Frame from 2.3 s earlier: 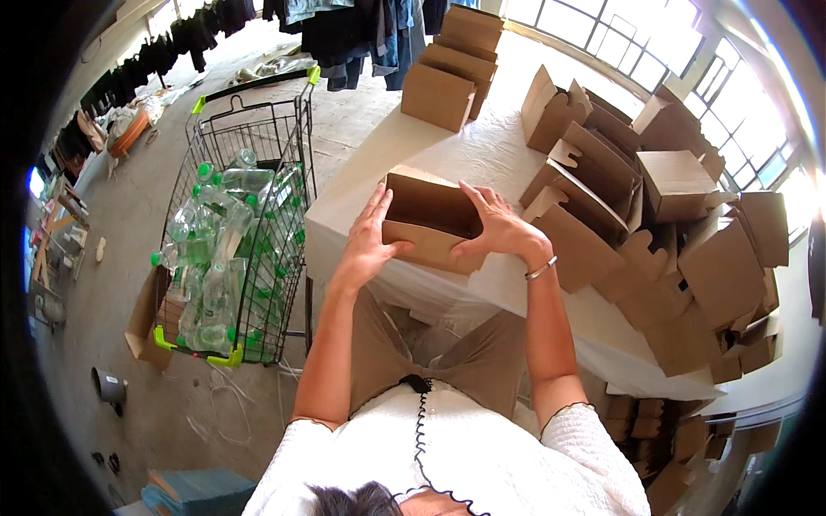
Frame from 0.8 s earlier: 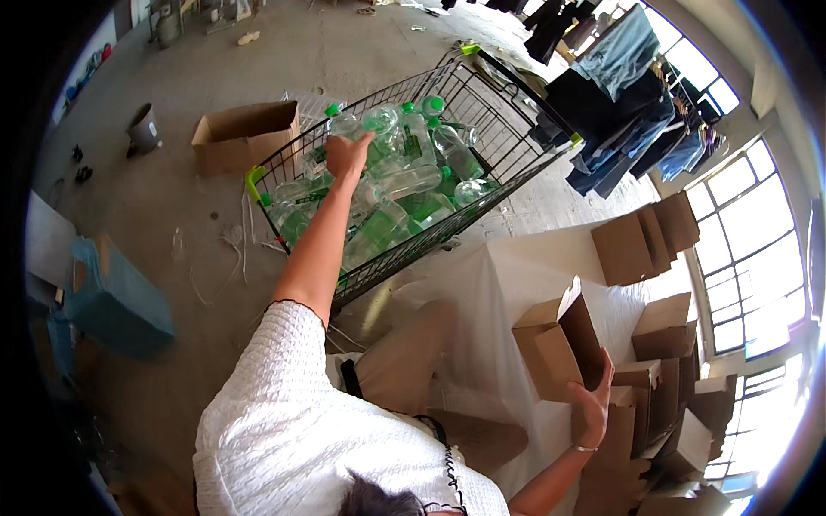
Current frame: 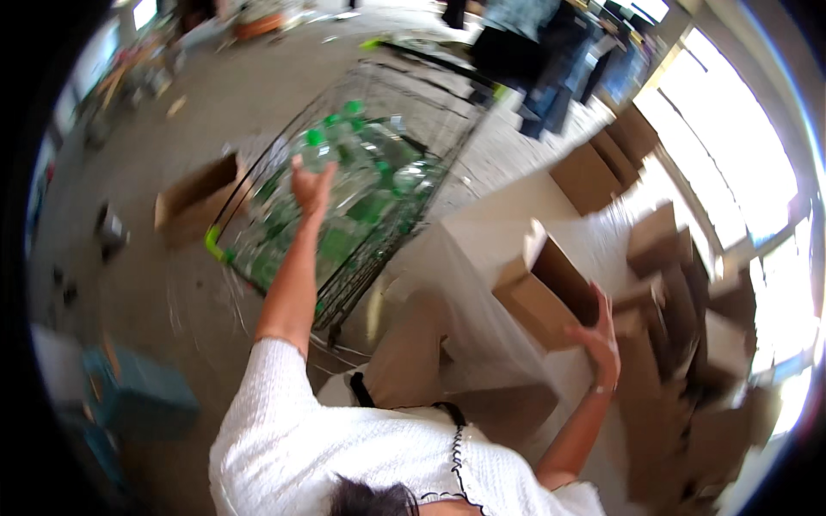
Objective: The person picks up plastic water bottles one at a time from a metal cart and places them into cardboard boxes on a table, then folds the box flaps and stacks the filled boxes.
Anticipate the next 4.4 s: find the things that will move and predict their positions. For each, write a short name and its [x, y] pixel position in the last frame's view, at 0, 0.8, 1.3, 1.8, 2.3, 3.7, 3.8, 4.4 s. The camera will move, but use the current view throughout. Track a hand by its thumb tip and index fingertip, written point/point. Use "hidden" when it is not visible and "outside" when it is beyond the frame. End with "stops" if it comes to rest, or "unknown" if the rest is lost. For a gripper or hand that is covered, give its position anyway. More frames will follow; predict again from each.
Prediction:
small brown cardboard box: [547, 292] [558, 301] [561, 283] [562, 284] [563, 283] [557, 288] [555, 286] [546, 294]
clear bottle with green cap: [315, 161] [627, 289] [590, 297] [577, 303] hidden hidden hidden hidden
left hand: [333, 163]/[311, 157] [587, 302]/[608, 249] [549, 294]/[574, 272] [542, 291]/[555, 278] [528, 284]/[528, 281] [538, 268]/[530, 246] [538, 265]/[529, 240] [553, 244]/[547, 230]
right hand: [568, 332]/[592, 282] [549, 326]/[600, 293] [552, 320]/[600, 299] [555, 323]/[599, 297] [555, 321]/[597, 298] [573, 324]/[593, 310] [575, 320]/[595, 305] [584, 293]/[591, 283]

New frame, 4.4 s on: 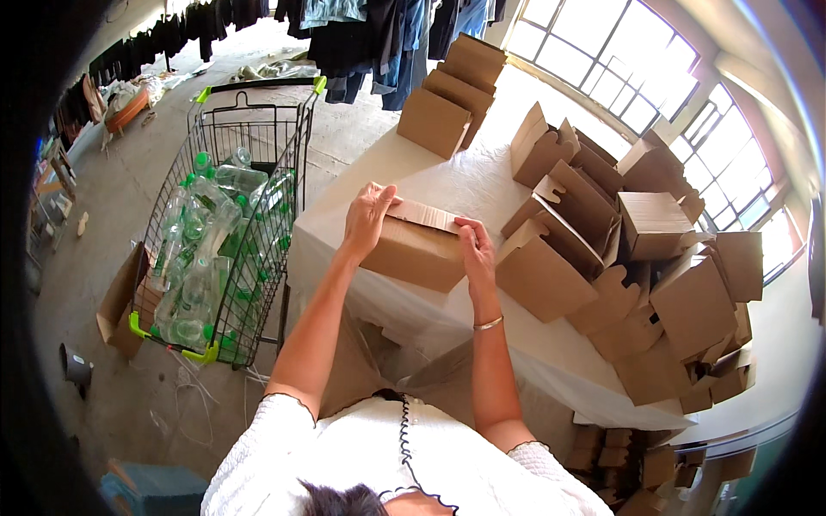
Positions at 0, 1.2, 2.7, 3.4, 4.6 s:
small brown cardboard box: [418, 245] [415, 247] [474, 51] [470, 70] [472, 71]
left hand: [400, 196]/[394, 186] [357, 202]/[369, 198] unknown
right hand: [455, 228]/[463, 215] [462, 249]/[445, 253] [514, 55]/[508, 68] [506, 67]/[506, 94] [524, 181]/[532, 168]

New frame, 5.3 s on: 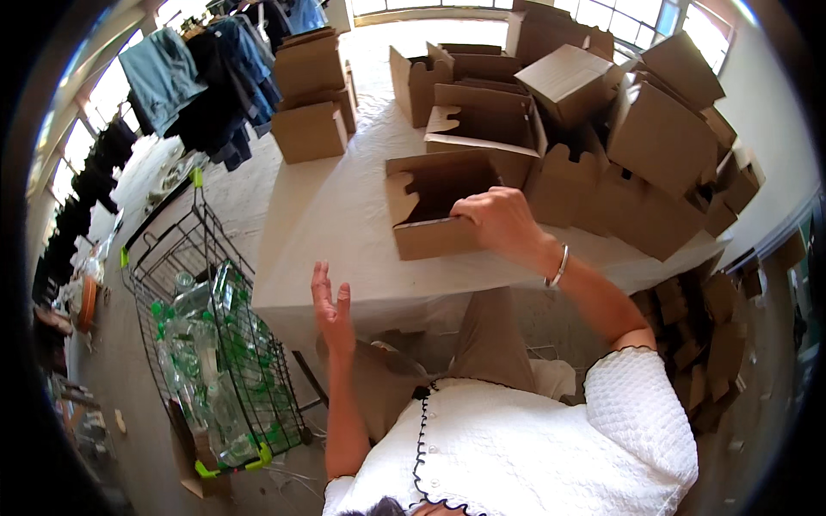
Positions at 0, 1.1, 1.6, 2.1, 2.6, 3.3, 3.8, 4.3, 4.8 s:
small brown cardboard box: [443, 206] [357, 246] [355, 245] [354, 255] [369, 240] [368, 241] [366, 242] [367, 244] [352, 250]
clear bottle with green cap and label: hidden hidden hidden hidden [231, 406] [238, 389] [238, 384] [211, 384] [188, 365]
left hand: [340, 283]/[322, 261] [345, 270]/[301, 249] [350, 276]/[295, 250] [349, 281]/[292, 250] [298, 294]/[249, 282] [249, 385]/[239, 392] [257, 385]/[244, 396] [232, 384]/[208, 396] [212, 354]/[185, 366]
right hand: [465, 220]/[461, 214] [369, 272]/[372, 214] [383, 280]/[338, 201] [389, 271]/[350, 210] [406, 257]/[364, 200] [407, 253]/[361, 199] [409, 254]/[363, 198] [412, 254]/[368, 198] [398, 265]/[362, 203]

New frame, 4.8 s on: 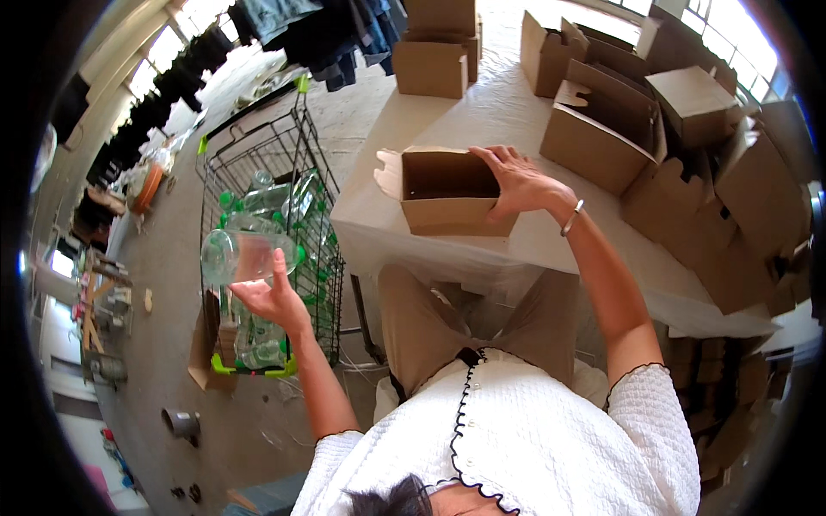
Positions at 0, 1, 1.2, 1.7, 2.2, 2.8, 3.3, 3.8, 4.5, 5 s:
clear bottle with green cap and label: [248, 257] [461, 161] [471, 166] [471, 180] [472, 189] [460, 193] hidden hidden hidden hidden
left hand: [277, 252]/[243, 257] [452, 192]/[452, 152] [454, 193]/[457, 157] [452, 196]/[456, 177] [456, 199]/[456, 188] [407, 226]/[386, 180] [418, 193]/[397, 165] [433, 159]/[402, 132] [415, 161]/[406, 162] [409, 185]/[403, 178]
right hand: [495, 218]/[476, 148] [469, 214]/[502, 136] [470, 213]/[505, 135] [470, 215]/[499, 139] [471, 218]/[496, 140] [510, 240]/[547, 181] [487, 193]/[502, 161] [482, 166]/[504, 136] [504, 168]/[497, 180] [505, 194]/[496, 189]

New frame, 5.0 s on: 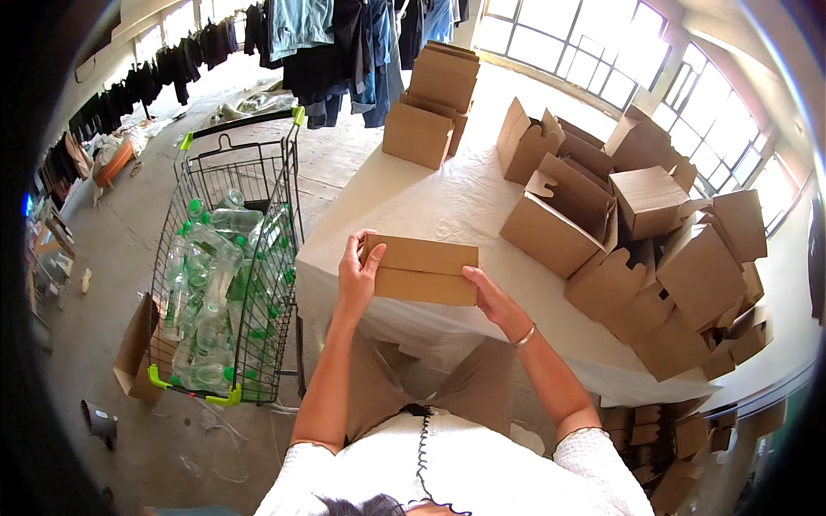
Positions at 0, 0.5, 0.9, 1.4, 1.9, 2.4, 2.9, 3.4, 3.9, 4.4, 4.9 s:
small brown cardboard box: [421, 270] [452, 240] [468, 252] [463, 262] [446, 97] [415, 98] [421, 101] stops
left hand: [384, 243]/[377, 235] [383, 190]/[370, 159] [408, 119]/[420, 97] [425, 127]/[421, 123] [438, 134]/[430, 124] [445, 132]/[437, 123] [434, 140]/[400, 124] [383, 129]/[388, 130] [374, 128]/[383, 136] [374, 128]/[383, 136] [370, 136]/[375, 137]
right hand: [466, 267]/[456, 260] [503, 261]/[476, 256] [516, 290]/[483, 277] [516, 291]/[488, 286] [526, 120]/[500, 117] [467, 81]/[447, 94] [471, 85]/[462, 112] [493, 132]/[489, 138] [467, 139]/[449, 141] [462, 140]/[445, 145] [473, 147]/[466, 154]

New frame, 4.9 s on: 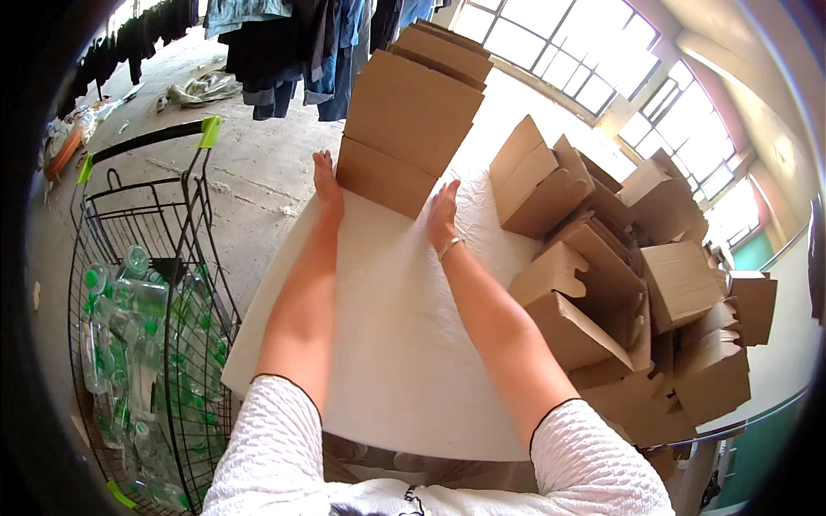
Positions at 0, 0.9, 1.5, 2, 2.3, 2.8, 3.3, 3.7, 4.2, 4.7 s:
large brown cardboard box: [583, 304] [583, 304] [560, 324] [482, 416] [482, 410] [479, 426] [469, 408] [465, 393] [469, 383] [465, 367]
left hand: [313, 154]/[321, 151] [380, 396]/[361, 363] [455, 447]/[457, 419] [423, 495]/[417, 485] [446, 440]/[395, 396] [351, 411]/[304, 372] [411, 429]/[377, 373] [423, 436]/[391, 380] [201, 439]/[168, 409] [105, 356]/[86, 352]
right hand: [458, 177]/[443, 180] [566, 324]/[599, 292] [550, 355]/[551, 347] [478, 450]/[481, 440] [460, 455]/[470, 434] [453, 486]/[492, 446] [486, 451]/[547, 375] [491, 427]/[520, 402] [504, 428]/[535, 411] [512, 415]/[542, 397]

